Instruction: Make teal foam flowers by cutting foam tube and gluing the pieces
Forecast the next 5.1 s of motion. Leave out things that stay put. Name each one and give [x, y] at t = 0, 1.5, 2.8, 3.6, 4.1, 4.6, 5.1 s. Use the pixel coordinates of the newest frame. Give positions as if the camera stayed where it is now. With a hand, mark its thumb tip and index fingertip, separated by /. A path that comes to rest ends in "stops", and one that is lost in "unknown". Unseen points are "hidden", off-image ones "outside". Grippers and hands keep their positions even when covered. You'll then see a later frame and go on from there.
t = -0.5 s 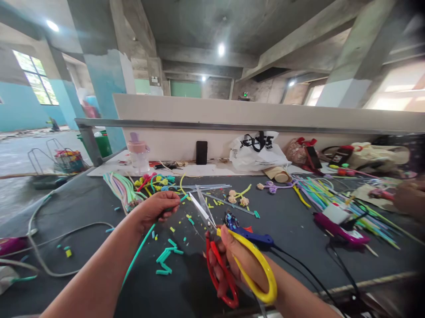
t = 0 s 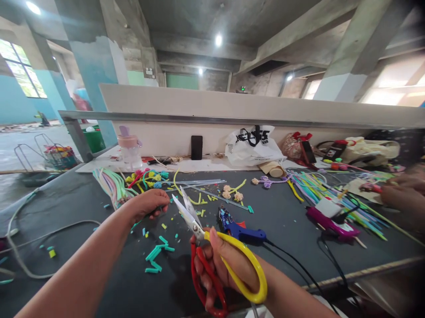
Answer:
scissors with yellow and red handles: [214, 253] [216, 253] [206, 256] [208, 250] [210, 246] [210, 247] [213, 245]
long teal foam tube: [135, 225] [142, 236] [147, 243] [147, 241] [142, 241] [144, 243] [139, 246]
left hand: [173, 203]/[168, 205] [172, 199]/[166, 203] [179, 205]/[173, 206] [178, 210]/[174, 212] [181, 207]/[176, 211] [184, 211]/[179, 218] [180, 206]/[174, 214]
right hand: [211, 225]/[197, 264] [211, 228]/[194, 256] [190, 248]/[194, 248] [191, 241]/[195, 245] [193, 231]/[199, 245] [193, 239]/[197, 246] [195, 234]/[197, 239]

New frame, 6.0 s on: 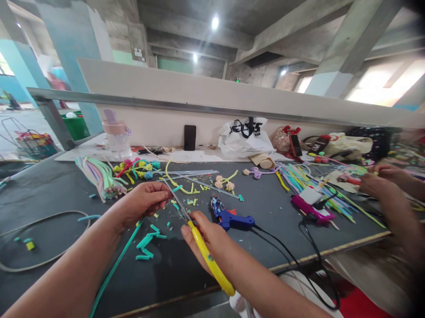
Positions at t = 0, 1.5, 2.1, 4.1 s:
scissors with yellow and red handles: [197, 235] [207, 231] [203, 232] [203, 232]
right hand: [183, 228]/[186, 227] [192, 219]/[197, 234] [187, 223]/[194, 235] [187, 222]/[192, 234]

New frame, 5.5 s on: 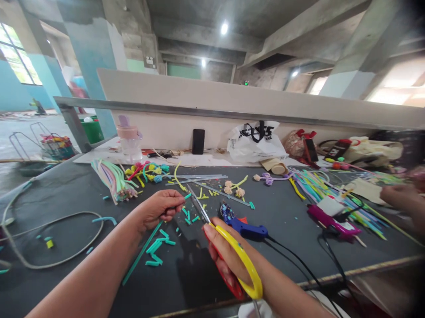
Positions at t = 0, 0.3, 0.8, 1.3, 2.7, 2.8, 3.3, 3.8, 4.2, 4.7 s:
scissors with yellow and red handles: [222, 238] [223, 239] [216, 240] [217, 244] [220, 256] [218, 258] [215, 256] [213, 265] stops
long teal foam tube: [155, 231] [155, 231] [155, 231] [154, 235] [151, 256] [152, 256] [147, 264] [147, 268] stops
left hand: [188, 199]/[180, 204] [185, 198]/[178, 202] [185, 198]/[180, 203] [189, 201]/[181, 206] [177, 213]/[172, 216] [178, 213]/[173, 216] [182, 215]/[174, 225] [180, 214]/[173, 224] [181, 215]/[175, 225] [183, 214]/[176, 226]
right hand: [203, 223]/[207, 238] [205, 222]/[206, 236] [197, 229]/[200, 239] [199, 236]/[201, 241] [202, 245]/[203, 252] [200, 252]/[200, 253] [200, 250]/[202, 254] [198, 259]/[198, 254] [197, 260]/[198, 257] [198, 257]/[199, 257]

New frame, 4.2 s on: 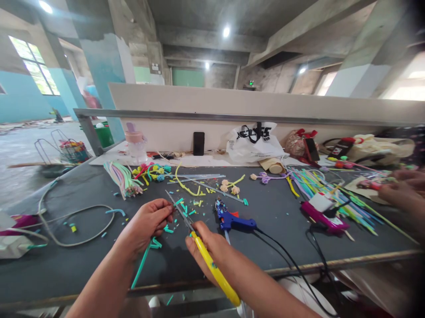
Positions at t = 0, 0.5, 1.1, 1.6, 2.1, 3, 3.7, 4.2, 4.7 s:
scissors with yellow and red handles: [201, 245] [200, 243] [207, 235] [203, 241] [202, 242] [199, 244] [201, 239] stops
long teal foam tube: [149, 245] [150, 244] [150, 243] [151, 246] [150, 241] [146, 240] [149, 237] [151, 236] [151, 233]
right hand: [188, 240]/[190, 239] [189, 237]/[191, 239] [192, 226]/[195, 238] [189, 234]/[193, 240] [188, 238]/[189, 237] [185, 240]/[188, 242] [188, 232]/[194, 239] stops

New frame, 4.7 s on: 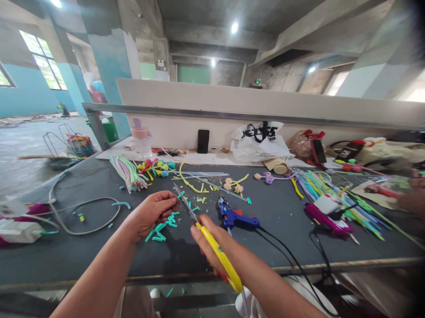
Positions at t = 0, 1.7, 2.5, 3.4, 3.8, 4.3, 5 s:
long teal foam tube: [157, 226] [158, 225] [160, 225] [160, 224] [161, 223] [182, 203] [181, 201]
right hand: [192, 228]/[193, 230] [195, 225]/[197, 234] [193, 230]/[197, 234] [191, 232]/[193, 232] [192, 232]/[195, 232] [193, 228]/[196, 234] [196, 229]/[201, 237]

